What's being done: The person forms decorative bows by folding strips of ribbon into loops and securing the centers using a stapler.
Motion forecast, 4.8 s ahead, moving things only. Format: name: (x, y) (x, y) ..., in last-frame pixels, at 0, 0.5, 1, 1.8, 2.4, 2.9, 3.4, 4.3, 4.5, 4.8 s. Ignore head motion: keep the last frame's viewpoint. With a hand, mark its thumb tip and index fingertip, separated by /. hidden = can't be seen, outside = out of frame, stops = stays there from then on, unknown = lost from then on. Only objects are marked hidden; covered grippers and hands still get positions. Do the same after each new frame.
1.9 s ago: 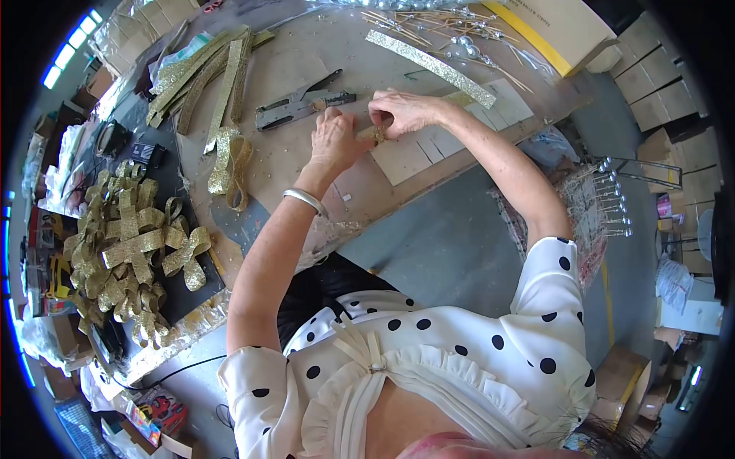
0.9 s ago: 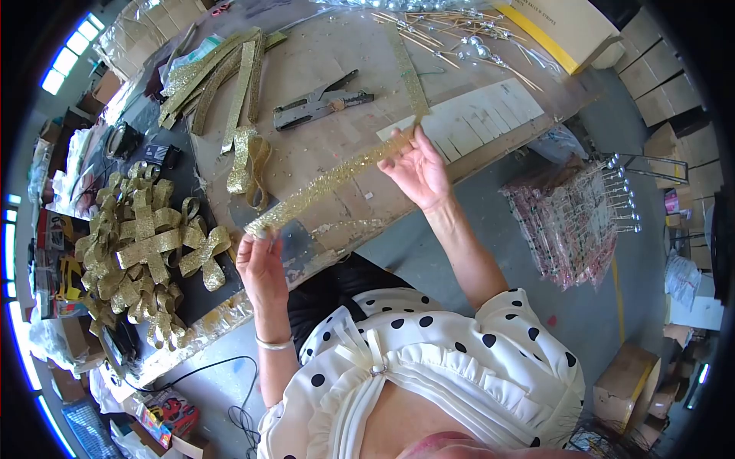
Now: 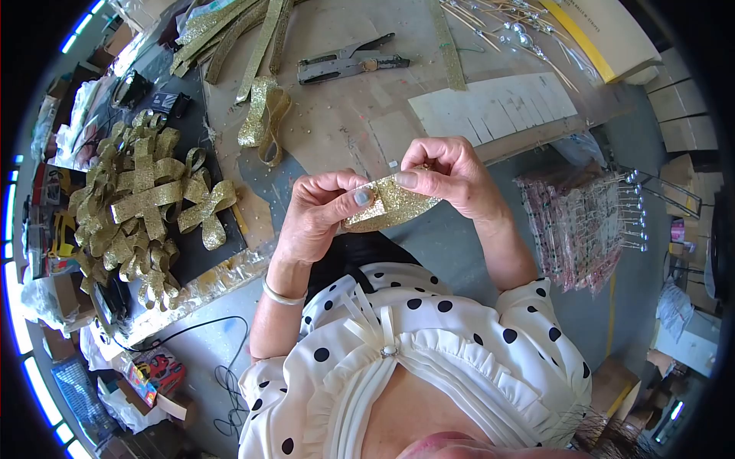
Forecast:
gold glitter ribbon strip: (390, 203) (385, 201) (375, 171) (369, 178) (348, 176) (365, 182) (350, 175) (358, 172) (358, 177) (337, 174)
left hand: (364, 195)/(370, 190) (367, 199)/(370, 192) (358, 182)/(359, 174) (358, 197)/(361, 193) (331, 203)/(330, 189) (361, 237)/(356, 226) (340, 188)/(345, 182) (344, 186)/(348, 182) (344, 185)/(353, 182) (321, 182)/(326, 180)
right hand: (403, 180)/(411, 184) (403, 181)/(410, 183) (384, 190)/(381, 188) (376, 195)/(390, 201) (364, 174)/(370, 180) (372, 144)/(372, 149) (366, 179)/(365, 184) (372, 178)/(372, 180) (376, 178)/(353, 173) (372, 155)/(354, 129)

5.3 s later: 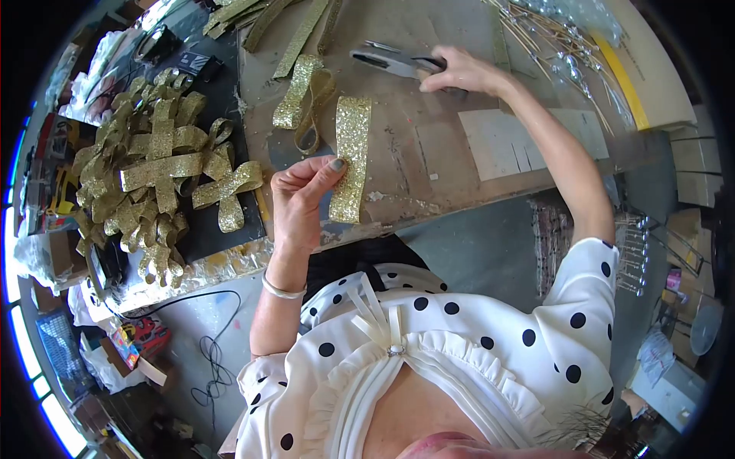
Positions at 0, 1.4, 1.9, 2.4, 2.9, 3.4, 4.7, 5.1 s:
gold glitter ribbon strip: (350, 160) (389, 172) (346, 112) (333, 108) stops
gold glitter ribbon strip: (501, 46) (501, 46) (501, 46) (511, 56) (522, 49) (508, 125) (562, 136) (522, 181)
gray metal plier stapler: (399, 62) (430, 198) (430, 138) (446, 130) stops
small green twist tie: (517, 71) (517, 71) (517, 71) (507, 69) (492, 83) (471, 104) hidden (465, 13)
left hand: (336, 164)/(341, 160) (368, 179)/(371, 178) (331, 115)/(335, 113) (375, 125)/(372, 99) (410, 158)/(413, 134) (476, 117)/(468, 93) (530, 150)/(532, 153) (430, 225)/(433, 233)
right hand: (430, 87)/(437, 65) (448, 224)/(454, 199) (446, 166)/(459, 122) (504, 79)/(521, 79) (544, 74)/(545, 77) (486, 116)/(478, 124) (532, 159)/(512, 151) (530, 126)/(516, 112)

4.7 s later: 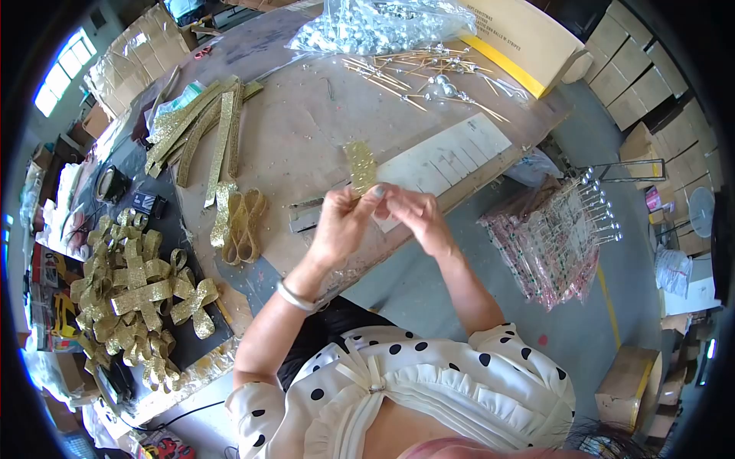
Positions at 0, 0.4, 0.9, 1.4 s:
gold glitter ribbon strip: (364, 178) (352, 222) (280, 298) (307, 301)
left hand: (382, 194)/(391, 193) (336, 287)/(345, 292) (220, 294)/(228, 285) (290, 294)/(296, 288)
right hand: (397, 197)/(382, 199) (384, 171)/(368, 168) (324, 244)/(332, 253) (313, 270)/(319, 274)

